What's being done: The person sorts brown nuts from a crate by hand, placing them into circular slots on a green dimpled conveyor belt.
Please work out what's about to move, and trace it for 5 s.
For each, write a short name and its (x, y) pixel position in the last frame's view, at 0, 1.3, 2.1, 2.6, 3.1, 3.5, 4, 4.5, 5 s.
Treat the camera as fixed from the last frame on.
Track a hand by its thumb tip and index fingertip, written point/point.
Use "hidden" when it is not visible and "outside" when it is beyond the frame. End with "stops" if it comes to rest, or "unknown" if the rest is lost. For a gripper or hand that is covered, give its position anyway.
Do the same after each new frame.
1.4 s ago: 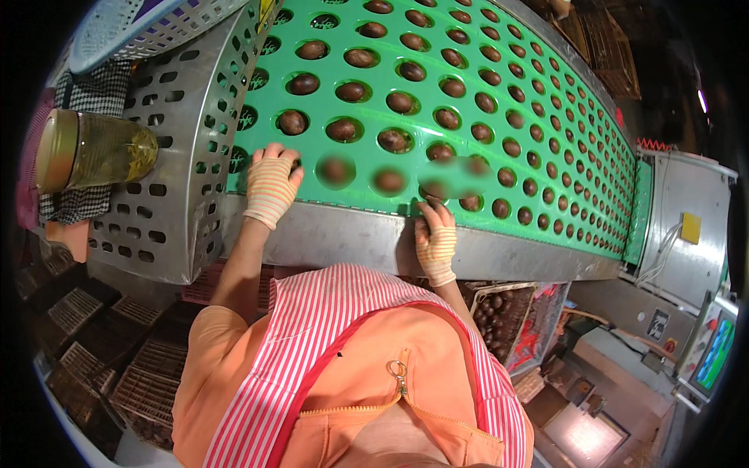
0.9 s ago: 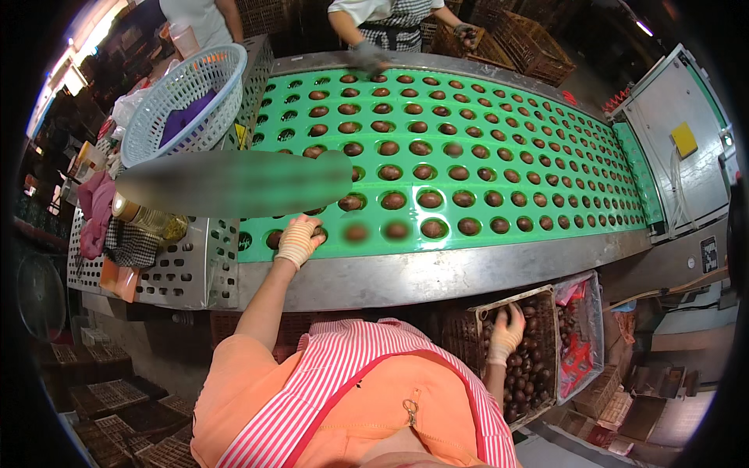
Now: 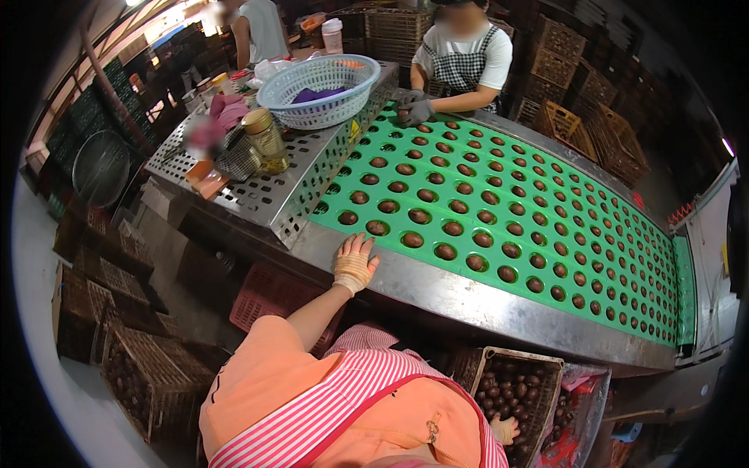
handful of brown nuts: hidden hidden hidden hidden (505, 411) (496, 401) (487, 400) (501, 409) (519, 283)
left hand: (376, 259)/(371, 238) (381, 259)/(374, 243) (473, 287)/(483, 280) (508, 383)/(527, 380) (497, 384)/(516, 396) (481, 398)/(512, 395) (471, 403)/(499, 393) (491, 416)/(510, 406) (515, 294)/(527, 275)
right hand: (498, 417)/(512, 420) (503, 404)/(521, 403) (478, 401)/(493, 407) (500, 452)/(508, 462) (512, 423)/(511, 429) (505, 404)/(506, 410) (508, 400)/(504, 393) (520, 409)/(510, 401) (539, 275)/(535, 272)

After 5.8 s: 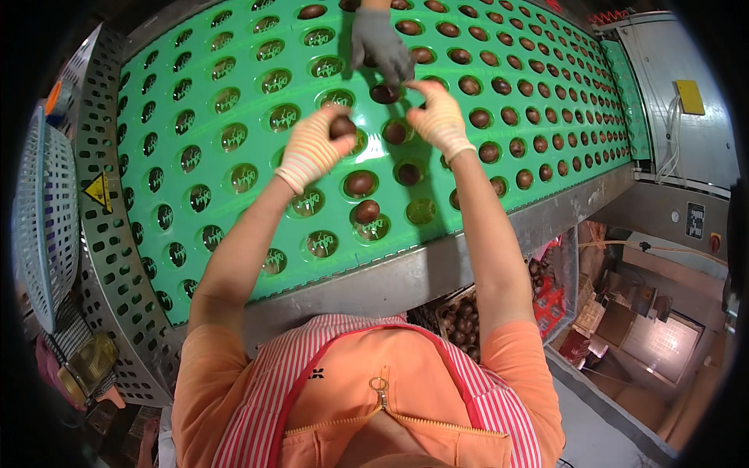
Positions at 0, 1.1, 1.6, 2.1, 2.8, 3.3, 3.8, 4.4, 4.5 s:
handful of brown nuts: hidden hidden (469, 342) (456, 329) (465, 339) (464, 334) (490, 339) (343, 279) (290, 261)
left hand: (353, 143)/(349, 117) (369, 211)/(375, 201) (453, 341)/(478, 316) (430, 335)/(452, 303) (443, 347)/(465, 315) (455, 345)/(464, 308) (480, 353)/(493, 319) (356, 293)/(347, 230) (309, 274)/(295, 220)
right hand: (411, 111)/(406, 86) (460, 290)/(466, 280) (460, 352)/(481, 340) (455, 332)/(462, 316) (474, 340)/(455, 332) (473, 324)/(457, 315) (501, 329)/(486, 316) (360, 253)/(335, 236) (300, 237)/(292, 217)

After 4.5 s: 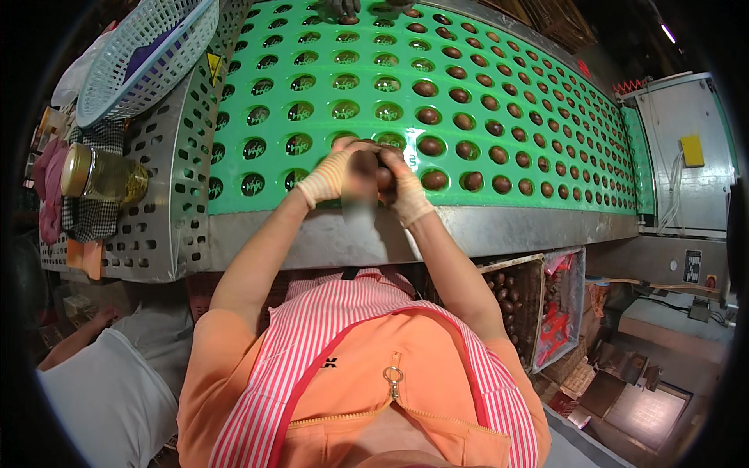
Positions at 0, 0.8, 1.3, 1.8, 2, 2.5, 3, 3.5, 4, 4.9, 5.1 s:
handful of brown nuts: (371, 170) (350, 114) hidden hidden hidden hidden hidden hidden hidden hidden hidden
handful of brown nuts: hidden hidden hidden hidden hidden hidden hidden (495, 307) (484, 301) (478, 301) (479, 311)
left hand: (373, 197)/(378, 149) (362, 98)/(365, 78) (351, 185)/(339, 177) (308, 181)/(298, 160) (333, 201)/(319, 175) (441, 245)/(451, 221) (468, 307)/(492, 293) (485, 302)/(513, 283) (471, 306)/(496, 286) (472, 313)/(490, 285) (470, 320)/(485, 298)
right hand: (386, 153)/(376, 146) (398, 109)/(394, 88) (391, 195)/(399, 168) (422, 214)/(429, 199) (418, 210)/(424, 197) (514, 227)/(518, 219) (471, 348)/(491, 345) (484, 326)/(506, 320) (500, 293)/(503, 294) (493, 298)/(480, 293) (496, 304)/(480, 296)

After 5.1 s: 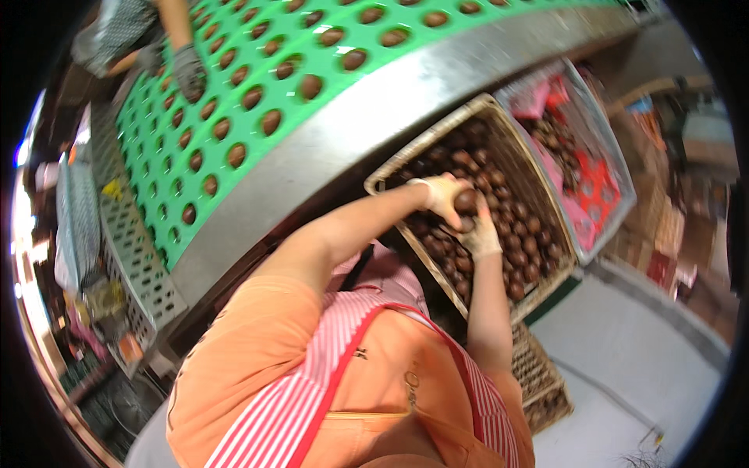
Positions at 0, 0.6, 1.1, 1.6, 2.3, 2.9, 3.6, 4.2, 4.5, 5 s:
handful of brown nuts: (466, 209) (484, 208) (473, 199) (196, 169) (161, 189) hidden hidden hidden hidden hidden
brown nut: hidden hidden hidden hidden hidden hidden (155, 192) (149, 172) (158, 165) (149, 174)
left hand: (455, 228)/(470, 190) (482, 230)/(498, 193) (467, 224)/(485, 177) (182, 166)/(186, 142) (164, 185)/(155, 180) (152, 185)/(145, 175) (184, 235)/(175, 221) (159, 176)/(158, 166) (162, 164)/(161, 161) (172, 146)/(163, 137)
right hand: (480, 192)/(460, 190) (502, 193)/(482, 188) (487, 181)/(471, 178) (182, 154)/(189, 150) (174, 146)/(165, 132) (190, 192)/(170, 187) (303, 150)/(292, 135) (301, 153)/(293, 138) (305, 153)/(299, 137) (304, 152)/(299, 138)

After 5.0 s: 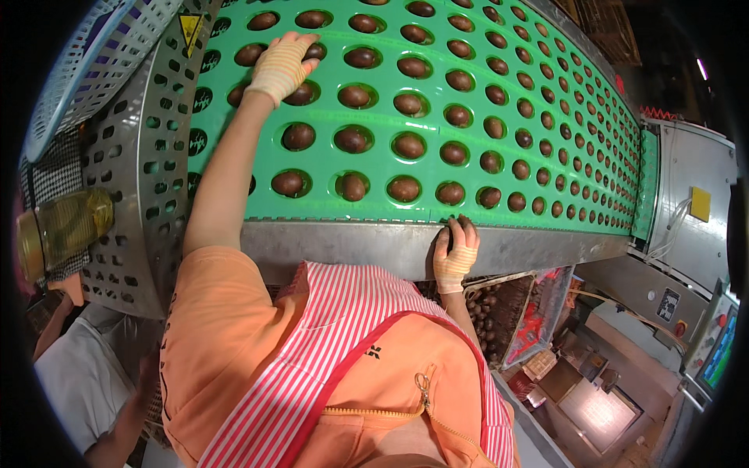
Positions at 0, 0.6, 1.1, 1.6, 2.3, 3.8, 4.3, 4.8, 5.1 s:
small handful of brown nuts: hidden hidden hidden hidden hidden (461, 299) (481, 277) (401, 262) (375, 166)
small handful of brown nuts: hidden hidden hidden hidden hidden (458, 316) (461, 308) (463, 315) (502, 301)
left hand: (313, 61)/(312, 39) (349, 182)/(360, 163) (357, 157)/(361, 135) (397, 204)/(413, 183) (440, 284)/(444, 277) (451, 311)/(459, 296) (506, 269)/(502, 268) (406, 254)/(417, 242) (390, 187)/(383, 158)
right hand: (446, 232)/(453, 219) (442, 227)/(452, 217) (463, 325)/(476, 320) (460, 336)/(476, 332) (460, 330)/(474, 332) (457, 312)/(464, 305) (453, 308)/(468, 302) (472, 314)/(472, 307) (517, 296)/(517, 284)

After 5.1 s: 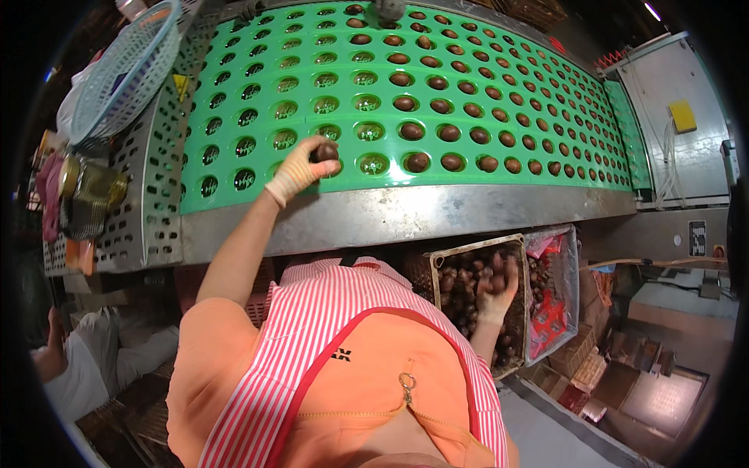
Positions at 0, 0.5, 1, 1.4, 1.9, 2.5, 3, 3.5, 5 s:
small handful of brown nuts: (325, 154) (341, 113) (350, 93) hidden hidden hidden hidden hidden hidden
small handful of brown nuts: (496, 278) (401, 135) (398, 84) hidden hidden hidden hidden hidden hidden
small handful of brown nuts: hidden hidden hidden hidden hidden hidden (456, 287) (454, 302) (305, 140)
small handful of brown nuts: hidden hidden hidden hidden hidden hidden (440, 309) (435, 317) (373, 131)
left hand: (339, 167)/(334, 149) (343, 124)/(341, 109) (358, 93)/(359, 87) (350, 150)/(356, 135) (414, 109)/(416, 92) (439, 292)/(472, 281) (438, 295)/(464, 280) (446, 306)/(453, 295) (315, 158)/(314, 143)
right hand: (511, 268)/(510, 258) (403, 149)/(402, 133) (385, 85)/(387, 75) (399, 146)/(387, 134) (416, 194)/(432, 184) (452, 327)/(472, 320) (427, 316)/(444, 300) (426, 319)/(428, 320) (368, 150)/(363, 123)

